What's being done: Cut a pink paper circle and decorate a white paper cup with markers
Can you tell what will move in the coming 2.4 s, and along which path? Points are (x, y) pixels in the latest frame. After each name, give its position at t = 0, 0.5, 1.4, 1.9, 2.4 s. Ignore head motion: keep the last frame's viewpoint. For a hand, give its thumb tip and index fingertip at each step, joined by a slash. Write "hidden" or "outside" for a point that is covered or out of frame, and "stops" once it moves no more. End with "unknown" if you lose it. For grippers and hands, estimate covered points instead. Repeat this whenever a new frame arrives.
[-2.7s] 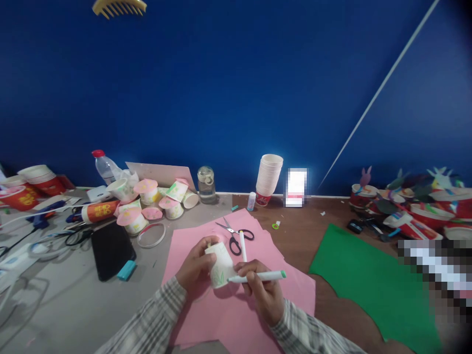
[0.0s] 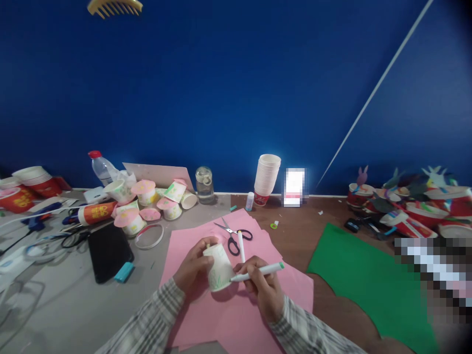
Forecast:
white marker with green end: (257, 272) (264, 264) (245, 291) (254, 285) (256, 273)
right hand: (251, 263)/(244, 274) (256, 257)/(248, 248) (237, 277)/(227, 276) (240, 280)/(234, 267) (250, 267)/(238, 265)

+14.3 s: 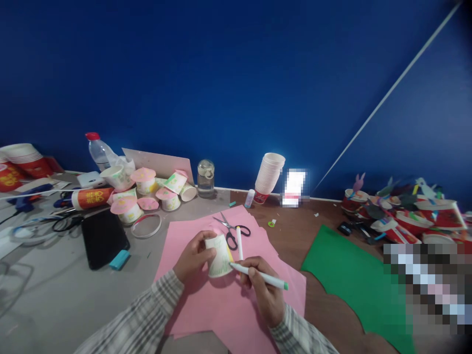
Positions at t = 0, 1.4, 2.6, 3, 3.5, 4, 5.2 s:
white paper cup: (219, 256) (219, 256) (223, 254) (224, 254) (223, 257) hidden (209, 238)
white marker with green end: (259, 275) (265, 267) (247, 271) (247, 270) (246, 271) (255, 262) (253, 266)
left hand: (218, 251)/(215, 237) (218, 251)/(215, 236) (215, 242)/(218, 236) (212, 238)/(221, 235) (216, 247)/(220, 238) unknown
right hand: (251, 267)/(241, 266) (261, 261)/(251, 250) (239, 270)/(238, 247) (241, 271)/(238, 249) (239, 273)/(237, 252) (244, 265)/(246, 244) (242, 267)/(242, 249)

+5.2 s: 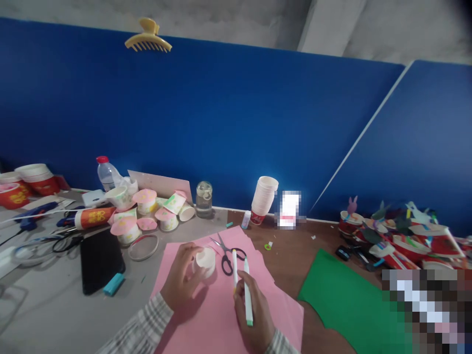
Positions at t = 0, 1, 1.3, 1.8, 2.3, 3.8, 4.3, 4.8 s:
white paper cup: (205, 263) (208, 271) (209, 273) (209, 276) (210, 276) (205, 265) stops
white marker with green end: (248, 294) (248, 312) (245, 310) (245, 308) (245, 311) (251, 304) (252, 305) (262, 291)
light green marker cap: hidden hidden hidden hidden hidden hidden (179, 252) (219, 322)
left hand: (202, 267)/(203, 251) (209, 270)/(208, 255) (209, 272)/(210, 256) (211, 275)/(212, 256) (210, 275)/(212, 257) (204, 275)/(205, 249) (185, 253)/(187, 245) (224, 325)/(231, 318)
right hand: (237, 295)/(237, 275) (242, 308)/(230, 299) (237, 303)/(231, 302) (237, 303)/(230, 300) (236, 305)/(230, 305) (243, 300)/(238, 293) (245, 299)/(238, 292) (255, 288)/(251, 280)

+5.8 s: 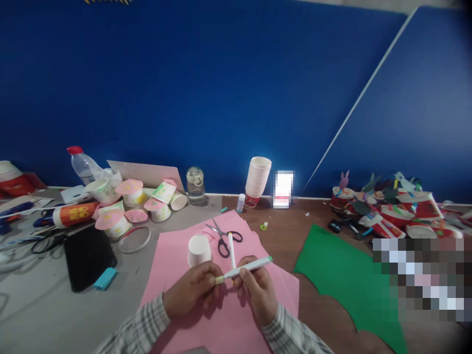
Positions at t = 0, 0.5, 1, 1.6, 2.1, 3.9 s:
white marker with green end: (246, 268) (249, 283) (245, 282) (188, 230) (185, 218) (185, 218)
white marker with yellow cap: (232, 256) (232, 256) (232, 256) (232, 257) (227, 270) (205, 283)
light green marker cap: (219, 280) (223, 290) (223, 291) (175, 237) (172, 225) (172, 225)
left hand: (219, 277)/(221, 282) (224, 289)/(224, 298) (221, 293)/(225, 301) (182, 237)/(183, 233) (202, 275)/(210, 263) (208, 286)/(218, 303)
right hand: (240, 268)/(239, 270) (238, 284)/(235, 289) (231, 289)/(227, 294) (222, 279)/(224, 266) (235, 286)/(225, 292) unknown

